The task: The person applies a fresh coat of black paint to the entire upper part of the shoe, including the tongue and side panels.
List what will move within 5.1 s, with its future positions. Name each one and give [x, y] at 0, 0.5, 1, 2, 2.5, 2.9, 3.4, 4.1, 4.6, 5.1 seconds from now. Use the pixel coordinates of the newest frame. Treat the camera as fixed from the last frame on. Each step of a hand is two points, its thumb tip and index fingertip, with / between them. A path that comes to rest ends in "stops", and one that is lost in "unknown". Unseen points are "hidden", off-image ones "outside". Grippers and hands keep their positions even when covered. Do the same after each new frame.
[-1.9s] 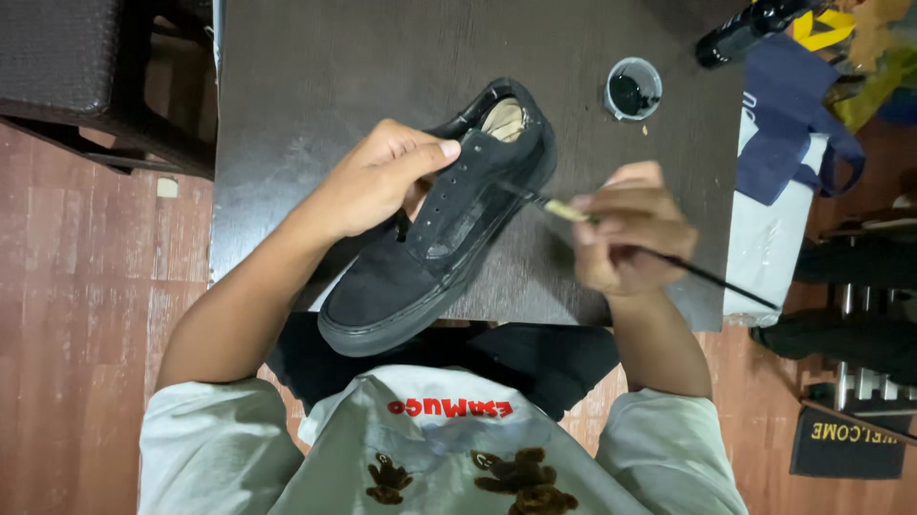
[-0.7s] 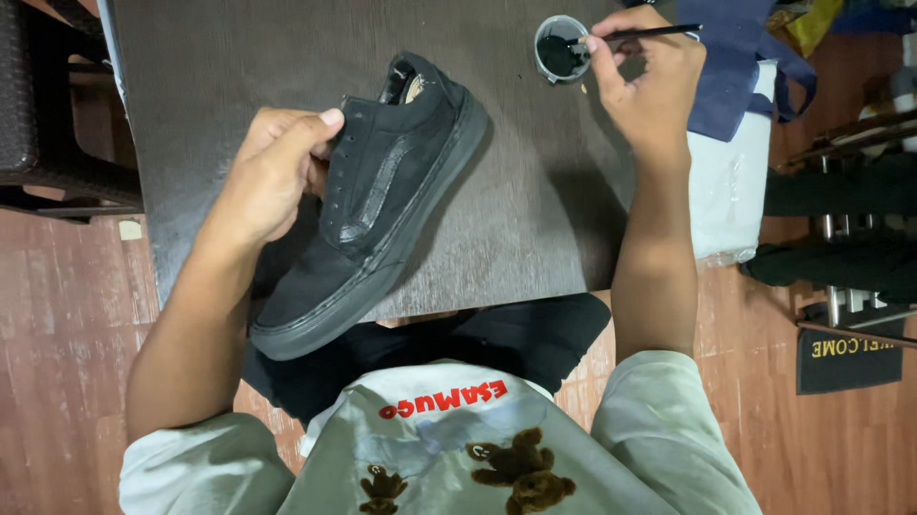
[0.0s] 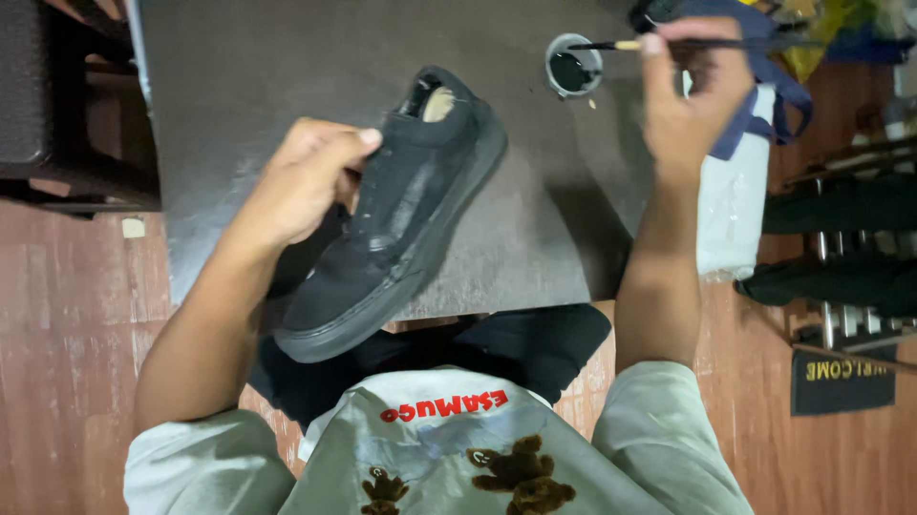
long black paintbrush: [688, 44] [587, 217] [578, 237] [574, 215] [582, 206] [589, 201] [598, 194] [587, 202] stops
left hand: [378, 134]/[380, 174] [417, 165]/[402, 214] [414, 165]/[402, 215] [420, 165]/[385, 215] stops
right hand: [656, 38]/[664, 37] [538, 216]/[559, 221] [507, 235]/[531, 238] [515, 211]/[536, 211] [526, 200]/[545, 202] [529, 195]/[555, 196] [545, 195]/[575, 189] [530, 214]/[551, 217] [526, 223]/[548, 218] [520, 213]/[543, 211]

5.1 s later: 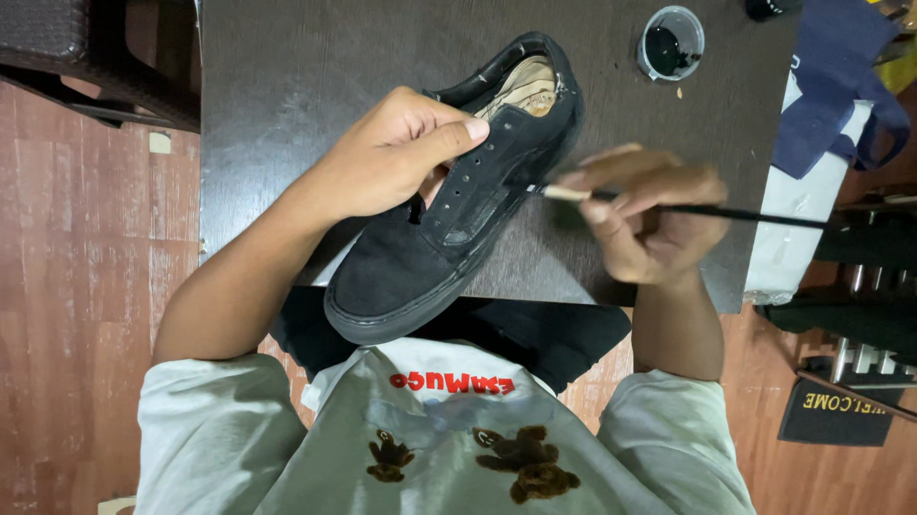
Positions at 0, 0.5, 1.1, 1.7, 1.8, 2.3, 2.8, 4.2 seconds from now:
black canvas sneaker: [457, 193] [456, 194] [457, 194] [455, 190] [455, 193] [459, 146] [460, 164] [453, 167]
long black paintbrush: [668, 206] [694, 196] [653, 233] [707, 199] [744, 201] [875, 68] [742, 48] [633, 226]
left hand: [487, 127]/[437, 176] [484, 127]/[434, 173] [486, 128]/[444, 181] [483, 125]/[440, 173] [481, 125]/[453, 171] [440, 60]/[425, 117] [457, 86]/[406, 138] [482, 96]/[440, 144]
right hand: [593, 201]/[620, 204] [613, 187]/[639, 195] [572, 227]/[593, 230] [636, 177]/[653, 184] [686, 172]/[725, 181] [819, 43]/[811, 62] [731, 32]/[733, 45] [570, 217]/[585, 217]

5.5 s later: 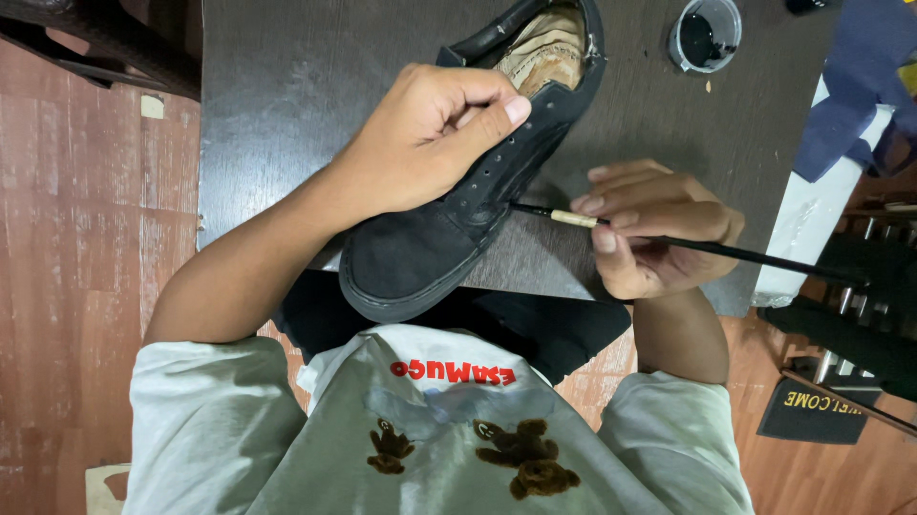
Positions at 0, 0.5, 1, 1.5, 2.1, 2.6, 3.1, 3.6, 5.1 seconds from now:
long black paintbrush: [678, 240] [680, 252] [682, 237] [689, 241] [699, 254] [656, 303] [675, 279] [632, 317] [625, 296]
left hand: [527, 103]/[497, 148] [532, 111]/[502, 155] [531, 111]/[498, 155] [529, 113]/[489, 157] [529, 115]/[488, 159] [535, 127]/[506, 164] [537, 129]/[505, 170] [538, 132]/[505, 170] [529, 116]/[470, 157]
right hand: [600, 225]/[618, 222] [597, 234]/[611, 231] [615, 221]/[634, 217] [604, 219]/[622, 218] [609, 224]/[620, 228] [551, 294]/[582, 252] [592, 250]/[603, 234] [548, 297]/[573, 275] [555, 272]/[579, 253]

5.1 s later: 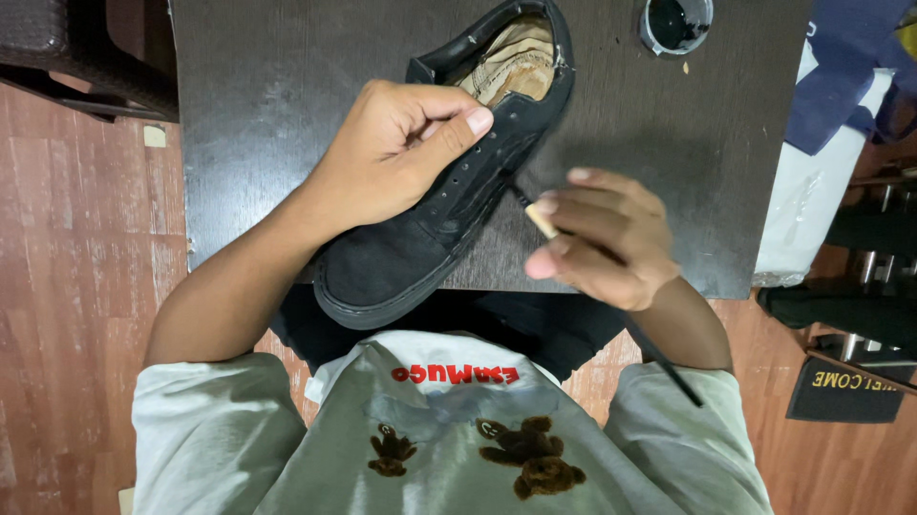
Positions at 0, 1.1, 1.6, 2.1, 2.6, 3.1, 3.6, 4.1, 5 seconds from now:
black canvas sneaker: [451, 169] [451, 170] [451, 172] [451, 170] [448, 165] [437, 169] [410, 125] [418, 120] [438, 144]
long black paintbrush: [602, 288] [576, 315] [624, 272] [582, 315] [635, 251] [596, 262] outside outside [841, 29]
left hand: [488, 115]/[435, 161] [488, 116]/[437, 161] [489, 118]/[444, 165] [489, 118]/[447, 165] [485, 110]/[425, 155] [476, 99]/[441, 154] outside/[409, 22] outside/[450, 30] [381, 49]/[454, 59]
right hand: [532, 269]/[553, 248] [504, 295]/[526, 272] [551, 245]/[564, 223] [508, 290]/[527, 272] [562, 234]/[572, 208] [539, 249]/[548, 230] outside outside/[883, 1] [774, 8]/[781, 16]

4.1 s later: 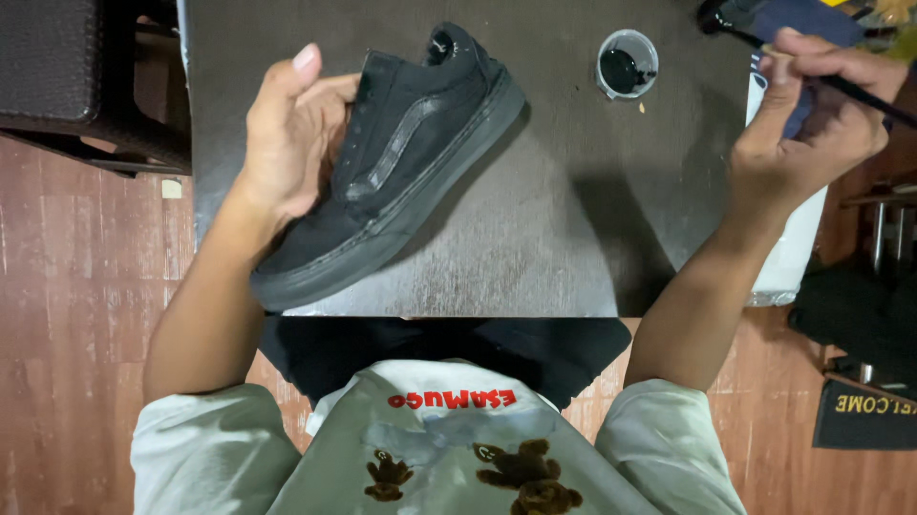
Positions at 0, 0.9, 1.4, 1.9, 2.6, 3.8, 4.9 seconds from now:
black canvas sneaker: [393, 169] [413, 188] [409, 190] [409, 204] [420, 227] stops
long black paintbrush: [824, 76] [755, 77] [712, 70] [774, 112] [649, 259] [613, 274] [591, 299]
left hand: [314, 54]/[419, 94] [356, 114]/[425, 117] [364, 111]/[433, 125] [364, 101]/[429, 152] [423, 156]/[412, 216] [438, 166]/[464, 198] [430, 168]/[468, 198]
right hand: [787, 54]/[780, 54] [696, 61]/[704, 67] [665, 57]/[669, 60] [736, 78]/[756, 81] [585, 255]/[616, 248] [560, 263]/[579, 265] [535, 281]/[534, 293]

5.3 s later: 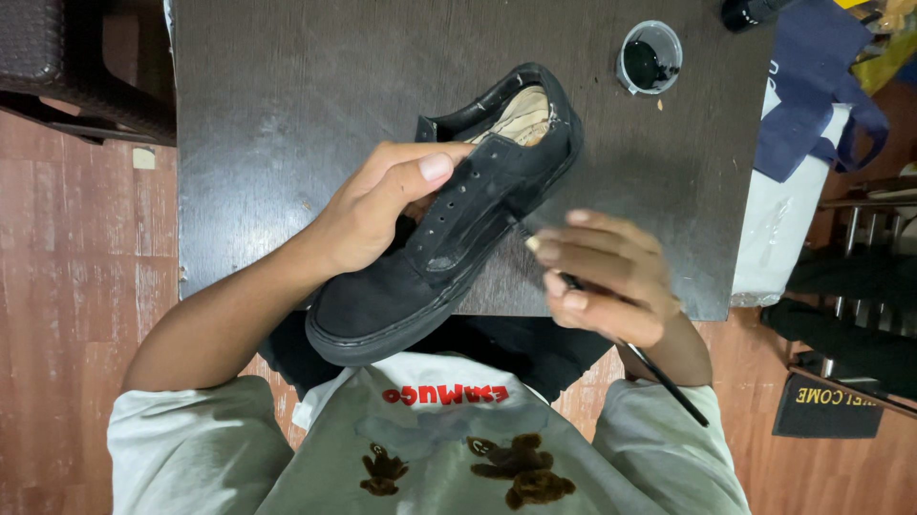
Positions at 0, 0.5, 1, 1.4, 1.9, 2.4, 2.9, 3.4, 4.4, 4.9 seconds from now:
black canvas sneaker: [450, 222] [449, 221] [450, 219] [448, 219] [443, 218] [441, 174] [451, 160] [433, 209] [439, 213] [447, 222]
long black paintbrush: [606, 318] [632, 301] [584, 343] [630, 291] [642, 335] [845, 145] [812, 97] [750, 68] [672, 225] [657, 263]
left hand: [458, 158]/[496, 162] [458, 169]/[498, 170] [458, 169]/[496, 159] [457, 171]/[494, 160] [442, 165]/[493, 137] [332, 117]/[436, 101] [357, 97]/[452, 88] [397, 122]/[438, 138] [453, 131]/[490, 128] [471, 159]/[502, 147]
right hand: [551, 292]/[556, 303] [563, 262]/[575, 276] [521, 317]/[530, 326] [572, 244]/[580, 266] [569, 295]/[596, 329] [831, 103]/[831, 121] [778, 62]/[769, 72] [706, 54]/[701, 57] [628, 215]/[671, 212] [601, 248]/[666, 249]

